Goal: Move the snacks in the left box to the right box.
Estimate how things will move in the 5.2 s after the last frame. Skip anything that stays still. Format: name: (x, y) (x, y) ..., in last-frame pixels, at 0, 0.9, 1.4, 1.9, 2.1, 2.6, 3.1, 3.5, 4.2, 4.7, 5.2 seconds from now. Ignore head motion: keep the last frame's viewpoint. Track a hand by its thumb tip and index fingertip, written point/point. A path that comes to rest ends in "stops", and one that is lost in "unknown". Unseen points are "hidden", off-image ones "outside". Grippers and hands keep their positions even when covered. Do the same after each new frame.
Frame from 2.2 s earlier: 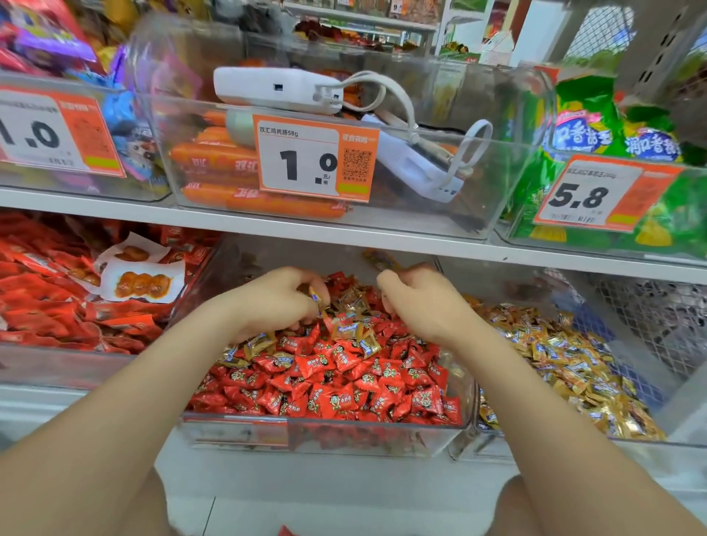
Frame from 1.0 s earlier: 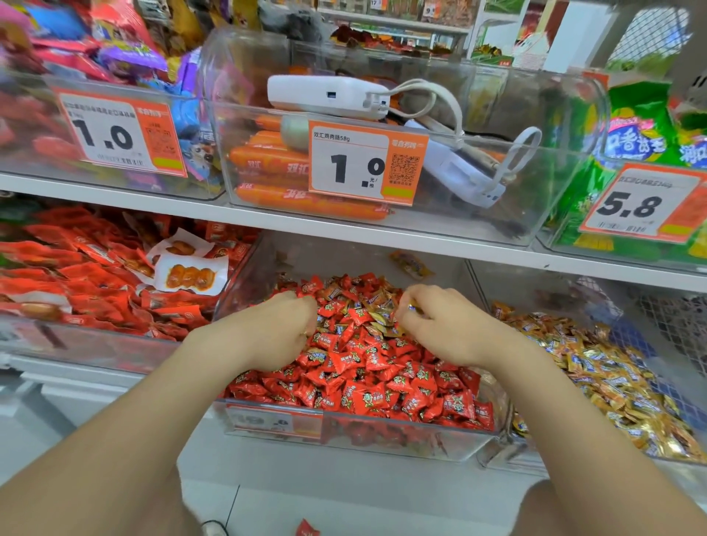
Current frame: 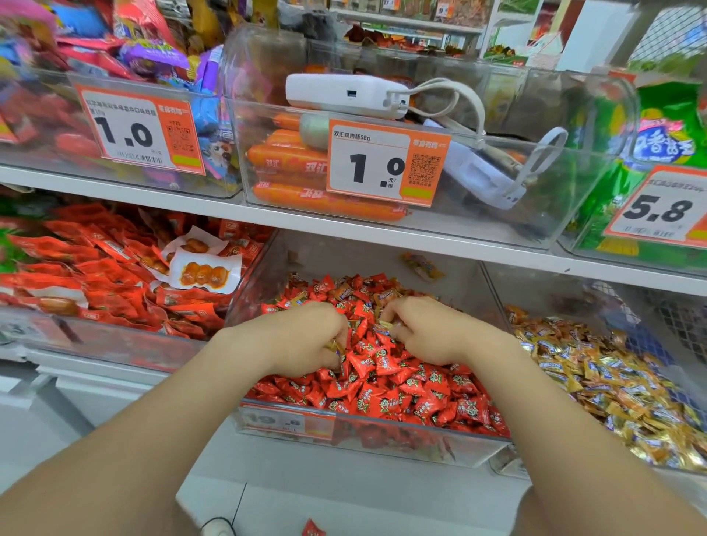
handful of gold-wrapped candies: (334, 346) hidden hidden (345, 288) (358, 297) (371, 302) (315, 320) hidden hidden (329, 332) (328, 292)
handful of gold-wrapped candies: (386, 325) (434, 295) (424, 297) (406, 302) (415, 308) (416, 304) (351, 312) (332, 320) (380, 301) (351, 317) (397, 285)
left hand: (340, 360)/(340, 348) (357, 315)/(361, 322) (357, 329)/(348, 325) (357, 296)/(352, 287) (376, 304)/(382, 309) (387, 309)/(377, 322) (312, 309)/(291, 319) (300, 364)/(293, 345) (328, 326)/(314, 323) (324, 332)/(311, 331) (341, 284)/(342, 306)
right hand: (391, 328)/(383, 320) (410, 294)/(412, 306) (401, 309)/(423, 317) (414, 294)/(398, 299) (404, 292)/(402, 302) (404, 291)/(402, 298) (323, 314)/(329, 320) (316, 329)/(321, 333) (369, 305)/(353, 309) (333, 342)/(355, 337) (369, 296)/(387, 315)

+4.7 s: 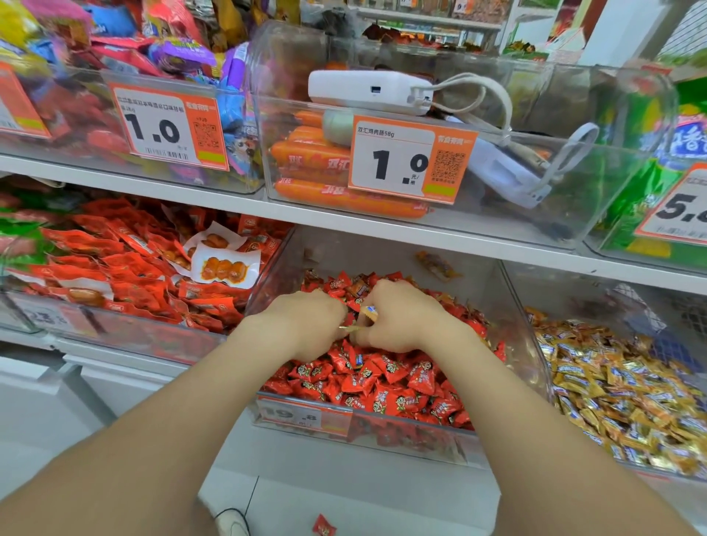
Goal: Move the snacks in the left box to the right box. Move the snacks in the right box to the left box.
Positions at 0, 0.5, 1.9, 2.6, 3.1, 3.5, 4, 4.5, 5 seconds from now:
handful of gold-wrapped candies: (345, 329) (346, 289) (576, 360) hidden hidden hidden hidden hidden hidden
handful of gold-wrapped candies: (368, 315) (416, 284) (648, 385) hidden hidden hidden hidden hidden hidden
heap of red and gold candies: (376, 359) (376, 359) (376, 359) (397, 347) (383, 347) (391, 338) (375, 323) (375, 339) (378, 327)
left hand: (340, 329)/(327, 328) (359, 281)/(360, 303) (594, 399)/(584, 344) (383, 344)/(327, 318) (366, 411)/(321, 340) (374, 391)/(363, 299) (383, 278)/(331, 268) (381, 310)/(323, 296) (381, 337)/(359, 316)
right hand: (350, 339)/(371, 335) (386, 294)/(404, 314) (634, 401)/(625, 350) (436, 382)/(440, 350) (402, 416)/(410, 322) (413, 398)/(399, 304) (385, 293)/(403, 272) (383, 311)/(404, 285) (384, 298)/(388, 315)

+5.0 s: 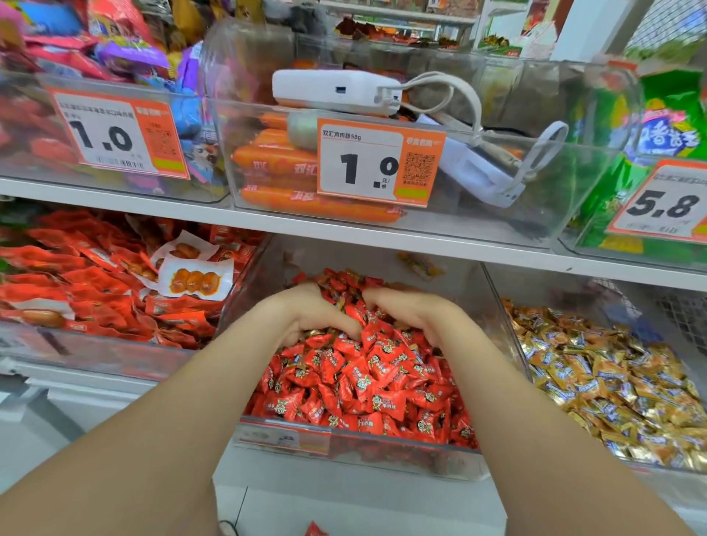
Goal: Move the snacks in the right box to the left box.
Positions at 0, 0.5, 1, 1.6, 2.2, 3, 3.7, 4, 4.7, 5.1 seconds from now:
heap of red and gold candies: (359, 332) (366, 320) (370, 332) (363, 353) (371, 362) (400, 377) stops
handful of gold-wrapped candies: hidden hidden hidden hidden hidden (345, 348) (373, 355) (370, 354) (363, 352) (359, 351)
handful of gold-wrapped candies: hidden hidden hidden hidden hidden (413, 313) (438, 345) hidden hidden hidden
left hand: (362, 343)/(340, 322) (365, 346)/(370, 317) (381, 397)/(379, 285) (365, 400)/(351, 310) (355, 414)/(361, 335) (337, 354)/(362, 341) (413, 372)/(391, 382) (403, 378)/(398, 368) (405, 407)/(393, 382) (383, 387)/(373, 363)
right hand: (365, 302)/(370, 318) (376, 307)/(381, 312) (381, 332)/(370, 288) (359, 386)/(365, 317) (394, 403)/(368, 326) (402, 321)/(391, 318) (432, 308)/(403, 310) (442, 318)/(426, 323) (457, 374)/(457, 351) (478, 337)/(509, 367)

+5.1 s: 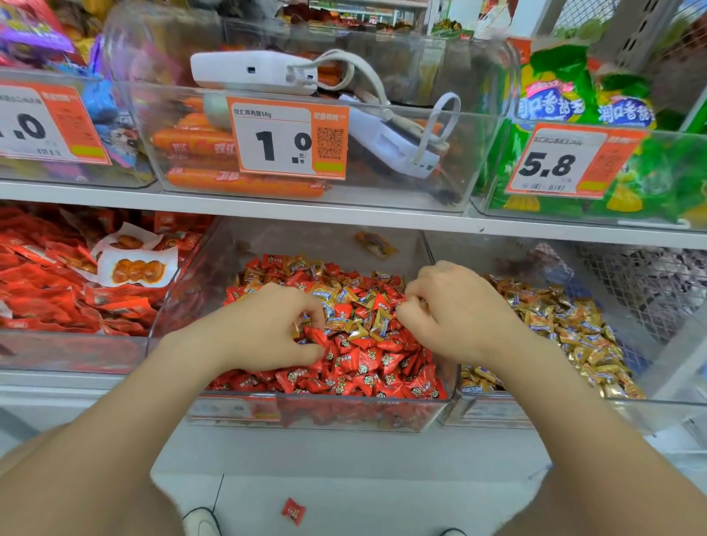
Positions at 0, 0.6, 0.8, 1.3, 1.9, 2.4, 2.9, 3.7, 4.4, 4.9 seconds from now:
handful of gold-wrapped candies: (304, 323) hidden hidden hidden hidden hidden hidden (311, 281) (317, 290) (322, 296)
handful of gold-wrapped candies: hidden hidden hidden hidden (390, 296) (369, 322) (387, 301) (385, 287) (383, 275) (368, 291)
left hand: (327, 354)/(319, 333) (307, 318)/(294, 338) (337, 314)/(293, 329) (326, 331)/(339, 317) (326, 278)/(302, 306) (320, 272)/(339, 275) (311, 312)/(327, 288) (327, 291)/(303, 294) (348, 315)/(336, 298) (342, 308)/(329, 302)
right hand: (407, 298)/(436, 323) (367, 299)/(369, 303) (375, 309)/(356, 290) (370, 342)/(360, 313) (366, 292)/(386, 314) (359, 332)/(366, 327) (362, 311)/(380, 317) (372, 290)/(376, 289) (364, 276)/(366, 283) (339, 302)/(339, 288)

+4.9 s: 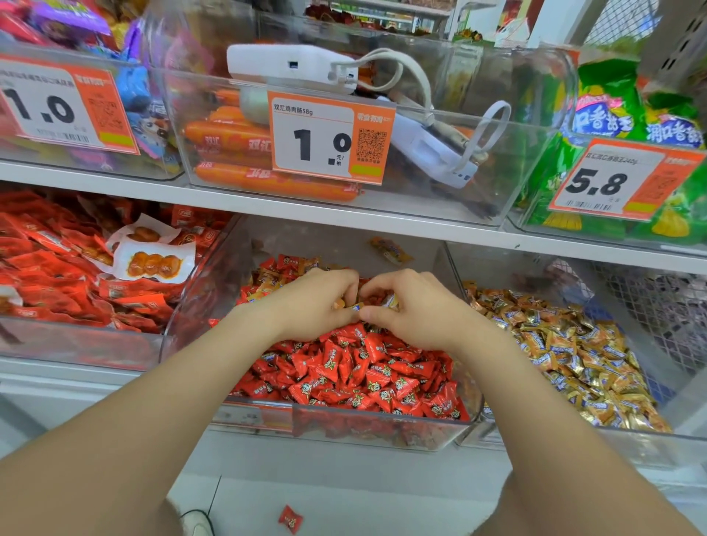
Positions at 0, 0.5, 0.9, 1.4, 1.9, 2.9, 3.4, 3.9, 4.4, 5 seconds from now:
handful of gold-wrapped candies: (340, 303) (293, 295) (285, 288) (277, 286) hidden hidden (294, 308) (299, 312) (277, 284) (292, 296)
handful of gold-wrapped candies: (389, 301) (362, 292) (360, 300) (343, 279) (339, 300) (354, 285) (340, 285) (322, 300) (338, 284) (339, 303)
left hand: (360, 316)/(347, 309) (307, 298)/(299, 293) (298, 287)/(300, 289) (301, 289)/(304, 296) (327, 268)/(297, 309) (288, 298)/(289, 293) (295, 321)/(296, 307) (294, 312)/(287, 319) (312, 289)/(273, 299) (294, 301)/(283, 302)
right hand: (359, 311)/(359, 295) (329, 303)/(328, 286) (320, 313)/(326, 302) (339, 260)/(339, 274) (309, 308)/(345, 313) (334, 304)/(338, 295) (327, 302)/(325, 301) (307, 319)/(335, 314) (325, 297)/(326, 304) (325, 328)/(348, 326)

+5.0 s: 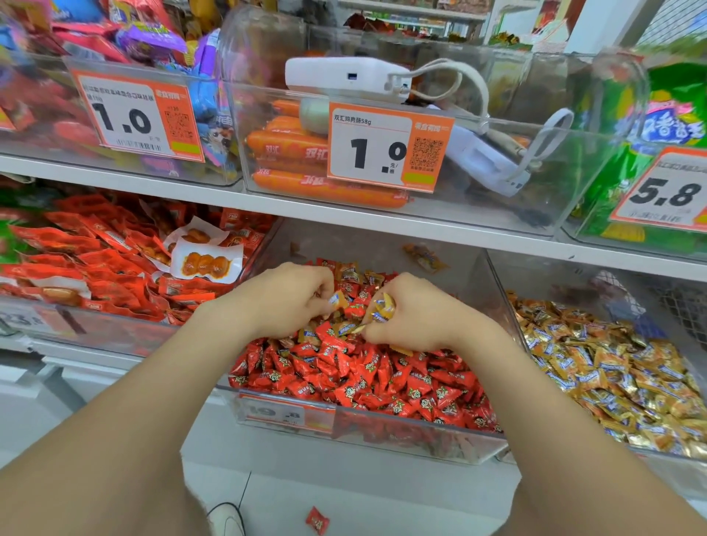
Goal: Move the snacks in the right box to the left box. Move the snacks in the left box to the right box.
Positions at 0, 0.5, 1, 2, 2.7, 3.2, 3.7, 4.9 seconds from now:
heap of red and gold candies: (362, 356) (362, 356) (362, 356) (381, 342) (347, 310) (374, 295) (379, 339) (375, 345)
handful of gold-wrapped candies: (334, 300) (395, 302) (644, 362) hidden hidden hidden hidden hidden
handful of gold-wrapped candies: (380, 308) (563, 318) (627, 369) hidden hidden hidden hidden hidden
left hand: (335, 304)/(324, 305) (417, 297)/(407, 310) (672, 372)/(660, 362) (355, 319)/(335, 312) (348, 351)/(314, 313) (370, 351)/(362, 294) (374, 399)/(383, 317) (344, 374)/(359, 353)
right hand: (365, 333)/(388, 332) (518, 312)/(518, 328) (609, 386)/(592, 351) (426, 335)/(419, 334) (355, 341)/(363, 294) (395, 338)/(383, 279) (379, 405)/(374, 331) (416, 290)/(441, 331)

